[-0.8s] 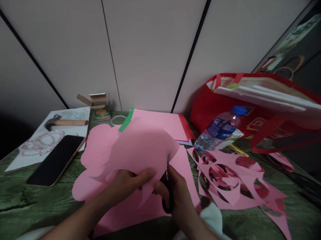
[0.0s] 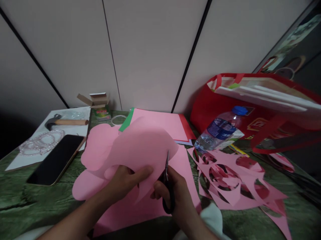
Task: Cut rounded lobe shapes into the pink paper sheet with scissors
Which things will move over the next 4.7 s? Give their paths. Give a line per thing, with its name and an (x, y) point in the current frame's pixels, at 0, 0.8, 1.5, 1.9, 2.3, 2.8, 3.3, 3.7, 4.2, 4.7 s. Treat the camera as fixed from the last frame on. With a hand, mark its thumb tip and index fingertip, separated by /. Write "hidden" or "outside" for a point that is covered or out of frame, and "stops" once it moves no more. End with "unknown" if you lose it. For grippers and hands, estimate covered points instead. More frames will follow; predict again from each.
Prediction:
left hand: (151, 166)/(150, 176) (152, 167)/(153, 164) (152, 170)/(152, 167) (151, 169)/(151, 166) (151, 168)/(150, 165) (150, 168)/(150, 168) (148, 165)/(148, 163) (148, 166)/(149, 159) (146, 166)/(147, 160) (131, 143)/(144, 143)
right hand: (152, 179)/(158, 181) (149, 187)/(159, 176) (150, 185)/(157, 173) (150, 183)/(159, 178) (151, 182)/(158, 178) (151, 182)/(159, 181) (149, 185)/(163, 174) (151, 185)/(161, 172) (149, 185)/(158, 166) (159, 171)/(160, 173)

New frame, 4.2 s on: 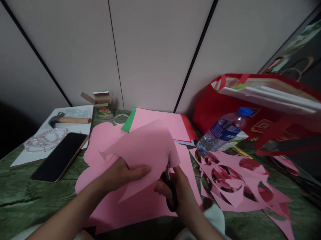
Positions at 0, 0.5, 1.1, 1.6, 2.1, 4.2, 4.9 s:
pink paper sheet with curved cut edges: (145, 150) (146, 145) (136, 147) (140, 154) (140, 154) hidden (139, 152)
left hand: (149, 166)/(150, 159) (135, 142)/(148, 142) (148, 156)/(149, 166) (151, 164)/(154, 177) (149, 170)/(152, 178) unknown
right hand: (152, 184)/(161, 165) (162, 170)/(162, 172) (153, 179)/(156, 176) (153, 183)/(157, 167) (154, 184)/(159, 165) (154, 180)/(161, 170) (151, 180)/(161, 165)

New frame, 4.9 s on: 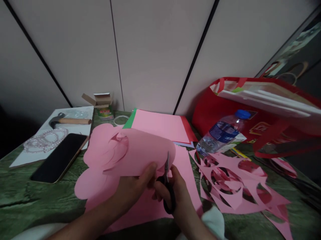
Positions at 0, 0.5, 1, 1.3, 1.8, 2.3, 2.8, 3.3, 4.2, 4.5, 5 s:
left hand: (155, 164)/(156, 184) (155, 169)/(159, 179) (157, 169)/(161, 169) (157, 170)/(164, 173) (156, 170)/(162, 175) (155, 169)/(158, 186) (155, 169)/(152, 185) (153, 168)/(150, 182) (154, 168)/(156, 172) (154, 168)/(155, 175) (154, 168)/(156, 172)
right hand: (151, 181)/(161, 167) (151, 184)/(162, 163) (151, 186)/(164, 162) (153, 181)/(162, 164) (154, 179)/(162, 165) (153, 178)/(161, 164) (153, 179)/(162, 163) (153, 179)/(161, 162) (151, 184)/(157, 162) (149, 186)/(154, 166) (150, 183)/(155, 165)

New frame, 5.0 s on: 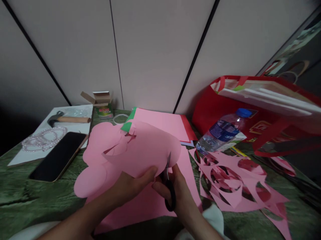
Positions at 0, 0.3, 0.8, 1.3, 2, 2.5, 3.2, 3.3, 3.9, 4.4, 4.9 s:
black-handled scissors: (168, 181) (167, 180) (167, 179) (167, 179) (164, 182) (165, 181) (165, 181) (164, 181) (164, 181) (162, 184) (166, 181)
pink paper sheet with curved cut edges: (144, 149) (145, 149) (145, 148) (145, 147) (144, 149) (146, 149) (145, 148) (145, 148) (146, 147) (148, 146) (156, 150)
left hand: (154, 167)/(156, 171) (154, 167)/(152, 172) (154, 166)/(155, 175) (151, 164)/(149, 173) (154, 165)/(155, 172) (155, 166)/(159, 171) (155, 167)/(157, 184) (155, 167)/(157, 181) (152, 163)/(148, 175) (151, 161)/(153, 166) (154, 167)/(157, 174)
right hand: (150, 181)/(155, 164) (153, 176)/(154, 164) (152, 178)/(158, 163) (151, 181)/(159, 162) (147, 186)/(157, 165) (149, 187)/(160, 166) (151, 181)/(157, 165) (151, 181)/(158, 163) (152, 183)/(156, 165) (148, 190)/(150, 166) (150, 188)/(158, 185)

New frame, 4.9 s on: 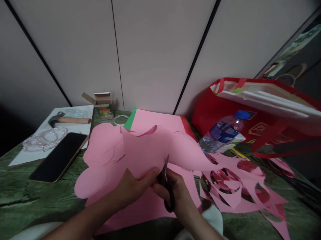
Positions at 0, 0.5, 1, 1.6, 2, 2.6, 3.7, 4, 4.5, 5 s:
left hand: (155, 168)/(157, 175) (156, 170)/(159, 177) (156, 169)/(158, 175) (156, 168)/(159, 171) (157, 170)/(160, 172) (156, 170)/(156, 177) (154, 168)/(150, 176) (154, 164)/(151, 173) (156, 169)/(160, 171) (157, 169)/(157, 180)

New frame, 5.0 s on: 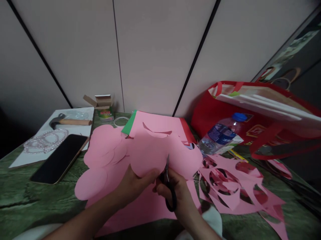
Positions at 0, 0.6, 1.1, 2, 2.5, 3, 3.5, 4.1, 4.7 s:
left hand: (157, 171)/(157, 181) (156, 168)/(155, 177) (156, 166)/(155, 176) (157, 168)/(159, 165) (157, 168)/(159, 169) (158, 169)/(160, 170) (158, 170)/(160, 167) (158, 169)/(159, 167) (156, 169)/(157, 171)
right hand: (153, 186)/(156, 182) (155, 185)/(158, 182) (152, 187)/(155, 184) (152, 187)/(158, 185) (151, 193)/(159, 184) (151, 193)/(160, 185) (152, 190)/(160, 184) (152, 189)/(159, 184) (155, 187)/(159, 186)

